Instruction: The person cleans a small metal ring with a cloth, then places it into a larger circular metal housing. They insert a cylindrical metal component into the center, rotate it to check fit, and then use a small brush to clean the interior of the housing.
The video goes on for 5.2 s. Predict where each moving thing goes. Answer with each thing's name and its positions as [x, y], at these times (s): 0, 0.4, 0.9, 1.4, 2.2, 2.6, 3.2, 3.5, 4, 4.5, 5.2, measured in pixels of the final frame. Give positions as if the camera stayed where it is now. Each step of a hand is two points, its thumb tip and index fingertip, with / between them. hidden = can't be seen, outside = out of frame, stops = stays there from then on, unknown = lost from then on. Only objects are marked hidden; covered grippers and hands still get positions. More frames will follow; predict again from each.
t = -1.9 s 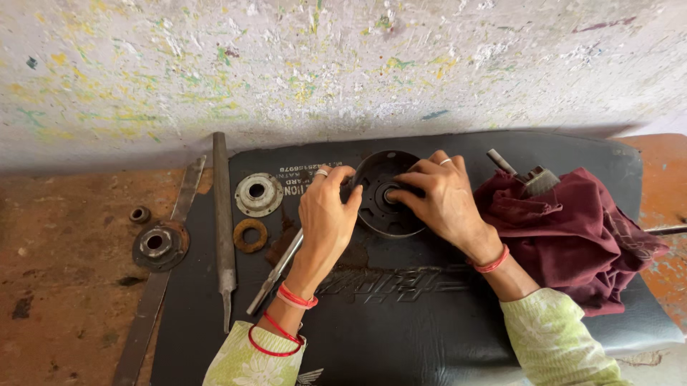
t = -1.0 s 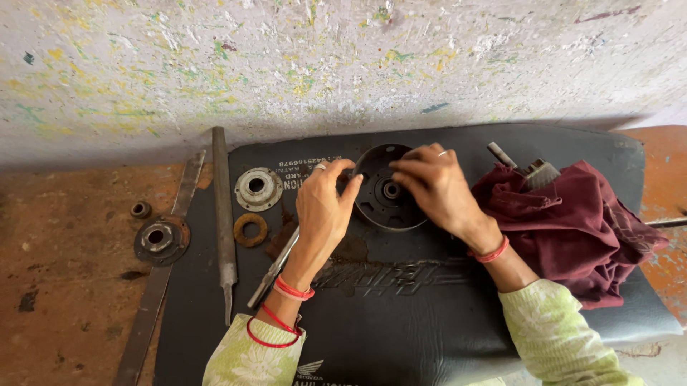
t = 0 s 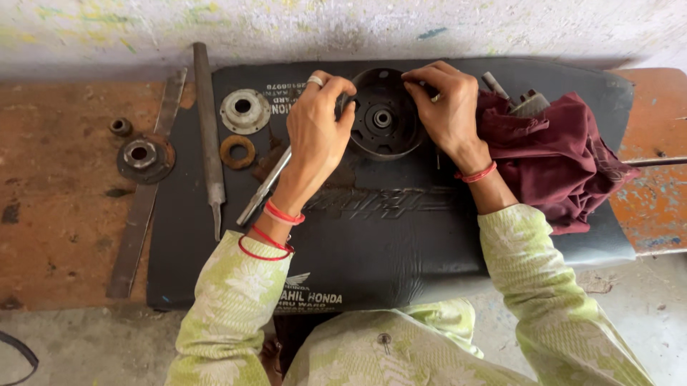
brown metal ring washer: [237, 152] [237, 152] [237, 152] [241, 161] [353, 94] [449, 112] [437, 123] [431, 129] [433, 119] [431, 104] [421, 122]
left hand: [352, 105]/[348, 95] [350, 111]/[346, 100] [349, 105]/[346, 95] [246, 145]/[232, 127] [343, 96]/[340, 66] [434, 114]/[436, 108] [430, 115]/[426, 102] [428, 113]/[425, 103] [428, 108]/[427, 103] [420, 101]/[418, 95] [420, 106]/[416, 102]
right hand: [408, 83]/[406, 75] [407, 92]/[400, 84] [393, 106]/[390, 96] [397, 102]/[393, 92] [499, 153]/[516, 117] [554, 70]/[552, 71] [444, 111]/[447, 100] [451, 94]/[451, 107] [447, 101]/[446, 98] [471, 87]/[455, 102] [457, 99]/[441, 91]

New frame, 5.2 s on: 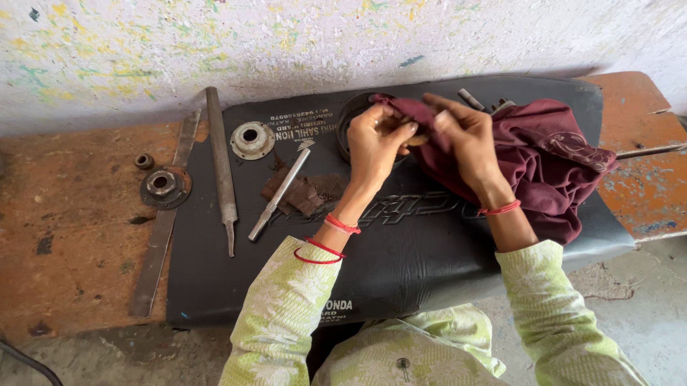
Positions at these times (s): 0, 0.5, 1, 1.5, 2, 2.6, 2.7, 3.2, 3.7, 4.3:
brown metal ring washer: [415, 135] [420, 130] [423, 136] [373, 126] [371, 130] stops
left hand: [413, 121]/[408, 118] [414, 123]/[411, 120] [419, 131]/[416, 127] [366, 114]/[362, 110] [365, 115]/[360, 113] [360, 129]/[345, 95] [359, 131]/[345, 94] [364, 139]/[363, 126] stops
right hand: [445, 112]/[430, 107] [468, 98]/[450, 105] [435, 117]/[429, 122] [429, 90]/[433, 63] [376, 152]/[372, 110] [374, 152]/[376, 116] [374, 152]/[375, 111] [379, 141]/[376, 124] [381, 142]/[375, 125] [381, 136]/[377, 124]

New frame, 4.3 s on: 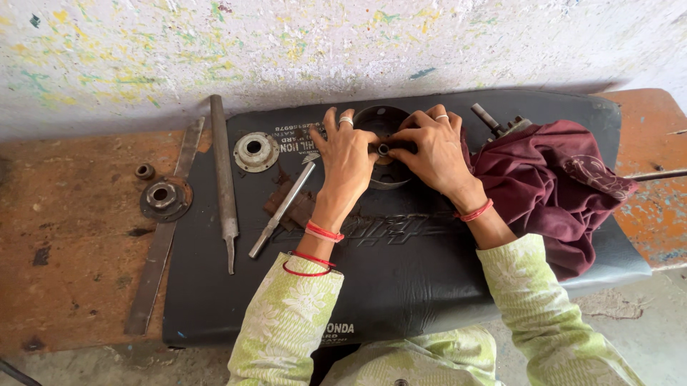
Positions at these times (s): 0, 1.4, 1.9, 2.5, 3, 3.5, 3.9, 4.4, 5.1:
left hand: [374, 156]/[377, 141] [379, 159]/[382, 143] [377, 161]/[380, 153] [378, 153]/[374, 137] [367, 153]/[366, 137] [361, 155]/[374, 148] [366, 153]/[368, 138] [367, 149]/[362, 136] [356, 120]/[351, 105]
right hand: [393, 154]/[389, 141] [404, 160]/[398, 154] [404, 157]/[398, 154] [390, 155]/[384, 139] [389, 155]/[384, 139] [391, 154]/[384, 142] [380, 164]/[379, 138] [378, 166]/[384, 138] [398, 209]/[395, 196]

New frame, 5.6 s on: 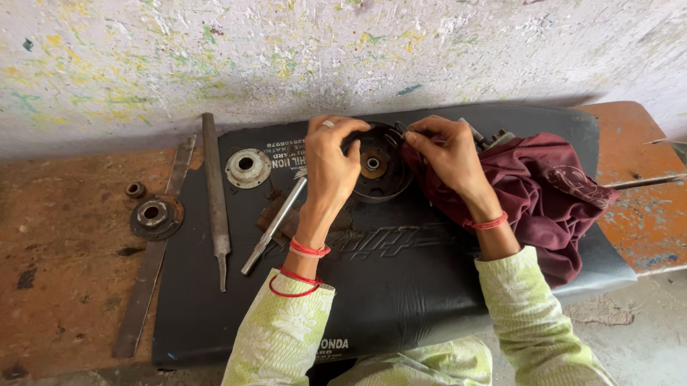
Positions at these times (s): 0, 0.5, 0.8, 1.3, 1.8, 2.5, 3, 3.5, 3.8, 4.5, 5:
brown metal ring washer: [372, 164] [372, 164] [372, 164] [376, 161] [378, 163] [388, 176] [386, 184] [386, 184] [386, 184] [388, 183] [423, 125]
dark coil spring: [352, 140] [374, 146] [369, 142] [359, 136] [360, 146] [325, 126] hidden hidden hidden [361, 145] [371, 151]
left hand: [359, 143]/[365, 126] [379, 157]/[376, 132] [372, 170]/[366, 155] [364, 143]/[350, 127] [366, 147]/[352, 133] [332, 127]/[325, 120] [348, 145]/[330, 135] [345, 145]/[340, 152] [342, 137]/[328, 133] [368, 153]/[359, 129] [381, 172]/[386, 144]
right hand: [405, 142]/[405, 139] [402, 138]/[396, 128] [398, 148]/[392, 137] [395, 154]/[394, 146] [387, 152]/[398, 149] [398, 157]/[398, 151] [377, 168]/[376, 156] [378, 170]/[374, 158] [386, 151]/[379, 139] [392, 177]/[395, 163] [435, 120]/[442, 114]

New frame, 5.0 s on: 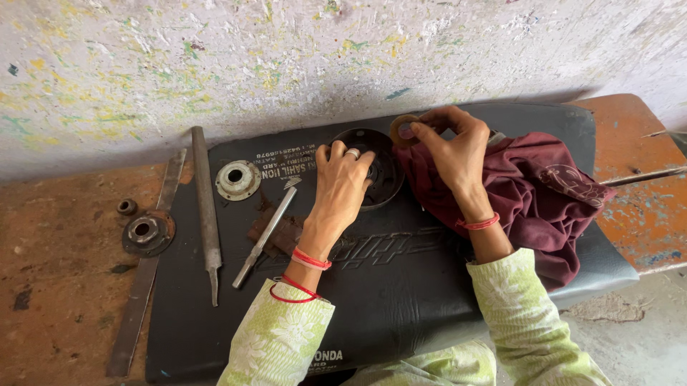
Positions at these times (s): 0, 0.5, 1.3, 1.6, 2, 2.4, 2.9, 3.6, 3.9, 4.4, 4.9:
brown metal ring washer: [406, 131] [403, 133] [359, 175] stops
dark coil spring: [356, 159] [366, 164] [335, 148] [337, 148] [348, 158] [359, 160] hidden hidden hidden hidden hidden
left hand: [368, 179]/[371, 150] [364, 168]/[363, 143] [344, 152]/[332, 129] [345, 153]/[334, 129] [354, 166]/[347, 140] [362, 175]/[359, 139] [358, 177]/[361, 136] [353, 176]/[355, 134] stops
right hand: [418, 125]/[425, 118] [412, 127]/[418, 117] [368, 161]/[366, 154] [363, 180]/[358, 163] [367, 175]/[361, 158] [375, 172]/[368, 149] [367, 183]/[360, 160] [365, 175]/[355, 160] [362, 172]/[359, 159] [362, 174]/[358, 161] [376, 158]/[366, 145]

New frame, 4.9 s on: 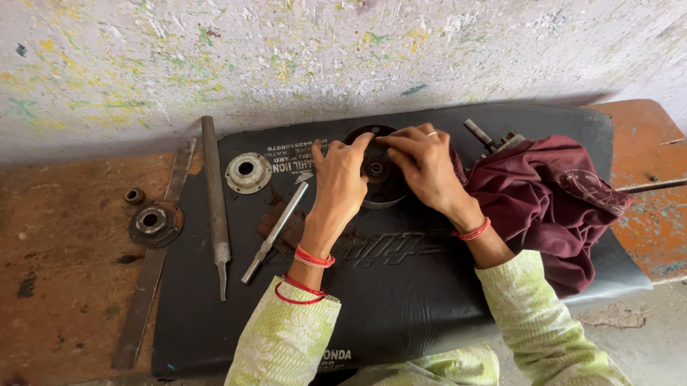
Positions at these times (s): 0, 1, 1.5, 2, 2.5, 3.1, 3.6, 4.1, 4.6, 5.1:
left hand: [366, 174]/[369, 133] [373, 167]/[375, 159] [362, 163]/[362, 151] [362, 172]/[361, 156] [364, 172]/[363, 157] [358, 170]/[359, 155] [357, 158]/[352, 148] [355, 159]/[354, 150] [357, 163]/[356, 153] [365, 158]/[355, 150]
right hand: [392, 155]/[382, 141] [409, 166]/[390, 170] [407, 162]/[391, 155] [392, 179]/[385, 160] [382, 184]/[375, 152] [381, 173]/[377, 154] [380, 179]/[378, 157] [378, 180]/[377, 158] [378, 178]/[377, 156] [376, 184]/[374, 146]

